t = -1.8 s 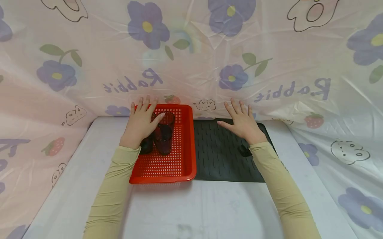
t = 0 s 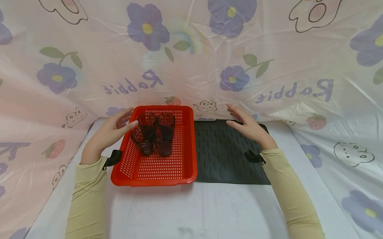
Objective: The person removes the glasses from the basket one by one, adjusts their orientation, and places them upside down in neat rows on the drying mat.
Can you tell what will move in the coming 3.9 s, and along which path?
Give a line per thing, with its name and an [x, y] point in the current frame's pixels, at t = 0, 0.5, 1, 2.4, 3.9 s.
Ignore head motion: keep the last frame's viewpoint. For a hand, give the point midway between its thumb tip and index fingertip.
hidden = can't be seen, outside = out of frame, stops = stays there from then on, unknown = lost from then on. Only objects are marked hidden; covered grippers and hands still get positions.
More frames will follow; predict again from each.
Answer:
left hand: [136, 115] [136, 119] [138, 124] [144, 135] [138, 134]
right hand: [230, 113] [232, 112] [232, 114] [230, 124] unknown

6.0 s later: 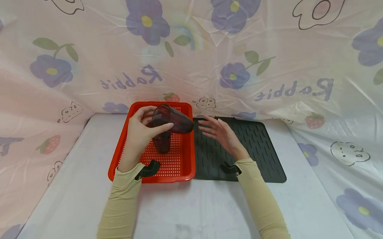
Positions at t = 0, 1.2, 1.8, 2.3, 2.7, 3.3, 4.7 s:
dark translucent drinking glass: [173, 120] [185, 123] [187, 123] [190, 124] [195, 123] [210, 124] [242, 128]
left hand: [164, 116] [177, 120] [179, 121] [179, 121] [181, 122] [173, 118] [152, 114]
right hand: [212, 117] [208, 118] [205, 120] [207, 117] [213, 113] [227, 113] [260, 119]

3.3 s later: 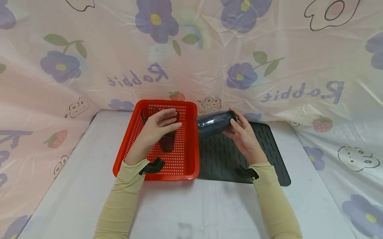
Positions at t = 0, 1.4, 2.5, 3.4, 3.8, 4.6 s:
dark translucent drinking glass: [215, 123] [248, 129] [271, 136] [274, 138] stops
left hand: [179, 117] [157, 112] [161, 120] [162, 120] [164, 125] [166, 130]
right hand: [233, 113] [267, 121] [284, 126] stops

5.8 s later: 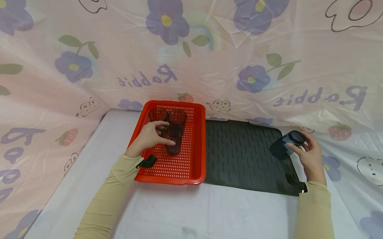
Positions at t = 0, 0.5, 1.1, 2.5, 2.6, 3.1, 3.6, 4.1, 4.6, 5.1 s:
dark translucent drinking glass: [172, 139] [171, 139] [172, 135] [183, 116] [185, 116] [194, 119] [200, 119] [205, 121] [214, 123] [216, 122]
left hand: [173, 134] [172, 134] [171, 129] [170, 111] [172, 112] [180, 114] [186, 115] [191, 117] [199, 118] [202, 118]
right hand: [297, 137] [297, 138] [298, 137] [299, 138] [300, 138] [300, 137] [300, 138] [301, 137] [306, 131] [279, 123]

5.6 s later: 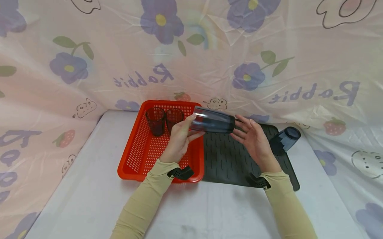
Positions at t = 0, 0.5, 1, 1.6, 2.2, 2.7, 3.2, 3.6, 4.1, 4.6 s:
dark translucent drinking glass: [213, 121] [213, 120] [218, 120] [234, 121] [247, 122] [257, 123] [265, 127] [269, 129] [271, 133] [272, 135]
left hand: [199, 116] [199, 116] [204, 116] [198, 123] [181, 121] [169, 119] [161, 118] [155, 116] [151, 115] [150, 115]
right hand: [246, 117] [235, 116] [233, 118] [251, 116] [267, 118] [277, 119] [283, 123] [286, 125] [285, 126] [282, 128]

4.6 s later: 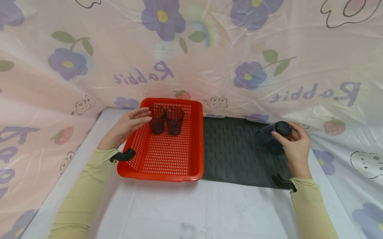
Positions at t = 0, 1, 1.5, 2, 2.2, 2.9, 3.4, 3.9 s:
dark translucent drinking glass: [272, 135] [269, 136] [266, 137] [264, 137] stops
right hand: [282, 128] [278, 129] [274, 129] [272, 130] stops

